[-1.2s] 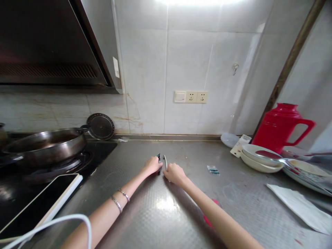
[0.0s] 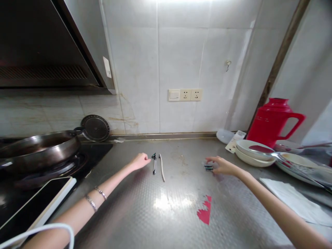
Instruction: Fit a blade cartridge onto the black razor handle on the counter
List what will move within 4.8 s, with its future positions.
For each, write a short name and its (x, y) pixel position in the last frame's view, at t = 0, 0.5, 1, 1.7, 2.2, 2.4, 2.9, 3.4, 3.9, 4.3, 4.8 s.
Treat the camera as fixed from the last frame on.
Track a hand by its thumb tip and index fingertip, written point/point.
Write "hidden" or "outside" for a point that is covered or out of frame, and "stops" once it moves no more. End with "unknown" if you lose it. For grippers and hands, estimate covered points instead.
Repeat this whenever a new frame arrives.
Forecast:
blade cartridges in clear case: (209, 166) (186, 164) (170, 162) stops
left hand: (151, 160)/(147, 164) (158, 163)/(153, 167) (156, 164)/(153, 165) (156, 164)/(154, 166) (156, 165)/(154, 166) (157, 165)/(154, 167) (158, 164)/(155, 167) (138, 157)/(136, 161) (133, 161)/(132, 165) stops
right hand: (216, 171)/(206, 160) (193, 166)/(186, 155) (175, 166)/(169, 155) (162, 170)/(165, 173) (162, 170)/(164, 173) (162, 170)/(164, 173) (162, 170)/(165, 173) (186, 158)/(188, 163) (194, 161)/(196, 166) stops

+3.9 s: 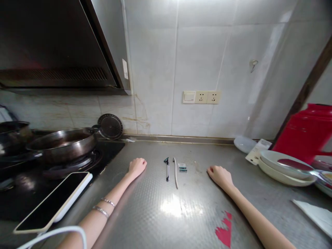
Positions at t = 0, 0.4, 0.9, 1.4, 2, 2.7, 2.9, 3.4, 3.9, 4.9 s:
black and silver razor handle: (168, 169) (168, 169) (168, 169) (168, 169) (167, 164) (155, 157) (156, 158) (157, 160) (159, 150) (164, 147)
left hand: (145, 161)/(144, 166) (145, 161)/(144, 166) (146, 161)/(145, 166) (165, 163)/(161, 165) (169, 161)/(166, 164) (159, 151)/(160, 155) (160, 150)/(161, 156) (162, 151)/(161, 158) (163, 145)/(165, 147) (172, 146)/(167, 144)

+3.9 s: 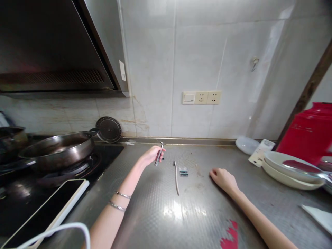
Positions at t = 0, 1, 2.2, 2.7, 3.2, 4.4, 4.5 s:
black and silver razor handle: (159, 154) (164, 151) (171, 150) stops
white toothbrush: (176, 178) hidden (192, 143) (191, 147) (196, 146) (198, 146) (200, 145)
left hand: (163, 149)/(165, 151) (171, 150)/(167, 149) (175, 153)/(174, 152) (176, 153)/(175, 152) (177, 154)/(176, 153) stops

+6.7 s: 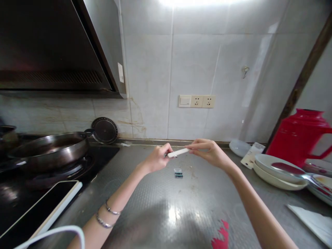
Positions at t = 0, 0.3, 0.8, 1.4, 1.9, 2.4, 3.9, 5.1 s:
white toothbrush: (187, 150) (188, 150) (191, 147) (192, 148) (195, 140) (194, 140) (187, 141) (188, 142)
right hand: (191, 151)/(185, 147) (192, 151)/(186, 148) (192, 150)/(187, 147) (193, 151)/(188, 148) (196, 143)/(193, 140) (196, 143)/(192, 139) (190, 144)/(186, 140) (190, 145)/(187, 143)

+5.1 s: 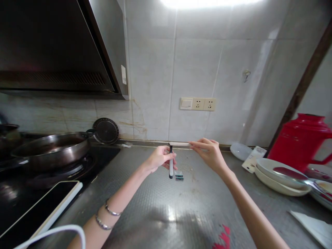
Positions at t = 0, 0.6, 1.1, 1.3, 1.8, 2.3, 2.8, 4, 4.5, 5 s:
black and silver razor handle: (171, 162) (169, 159) (163, 152) (164, 152) (165, 149) (163, 147) stops
white toothbrush: (189, 145) (190, 147) (186, 143) (189, 144) (188, 158) (190, 167) (186, 166) (183, 161) (178, 164) (177, 164)
left hand: (178, 155)/(174, 155) (177, 154)/(171, 153) (170, 148)/(165, 148) (171, 148)/(169, 150) (171, 150)/(168, 154) (168, 148)/(166, 154) (168, 147)/(167, 153) stops
right hand: (191, 148)/(188, 145) (192, 149)/(188, 146) (189, 148)/(183, 139) (189, 147)/(184, 138) (184, 150)/(179, 142) (184, 156)/(179, 147) (181, 155)/(178, 146) (179, 152)/(177, 143) (175, 154)/(174, 144) (175, 152)/(175, 143)

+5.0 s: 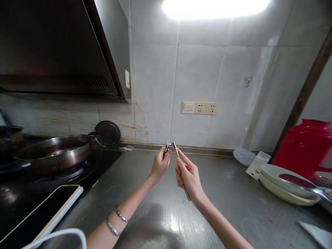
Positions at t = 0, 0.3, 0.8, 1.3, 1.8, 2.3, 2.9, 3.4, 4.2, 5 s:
black and silver razor handle: (165, 151) (169, 153) (169, 154) (169, 154) (169, 153) (169, 155) (170, 155) stops
white toothbrush: (181, 169) (182, 167) (180, 162) (180, 162) (182, 162) (178, 162) (190, 155) (204, 146) (196, 150) (197, 151)
left hand: (171, 151)/(171, 156) (169, 150)/(172, 158) (168, 148)/(173, 156) (169, 148)/(172, 157) (168, 147)/(173, 156) (169, 148)/(172, 158) (171, 148)/(173, 153) (174, 150)/(175, 155) (173, 151)/(177, 158) (174, 152)/(178, 160)
right hand: (180, 158)/(179, 148) (180, 157)/(179, 147) (178, 159)/(179, 147) (177, 160)/(178, 148) (177, 161)/(179, 148) (176, 162)/(175, 149) (188, 153)/(188, 141) (203, 144)/(201, 134) (192, 153)/(187, 147) (194, 153)/(187, 148)

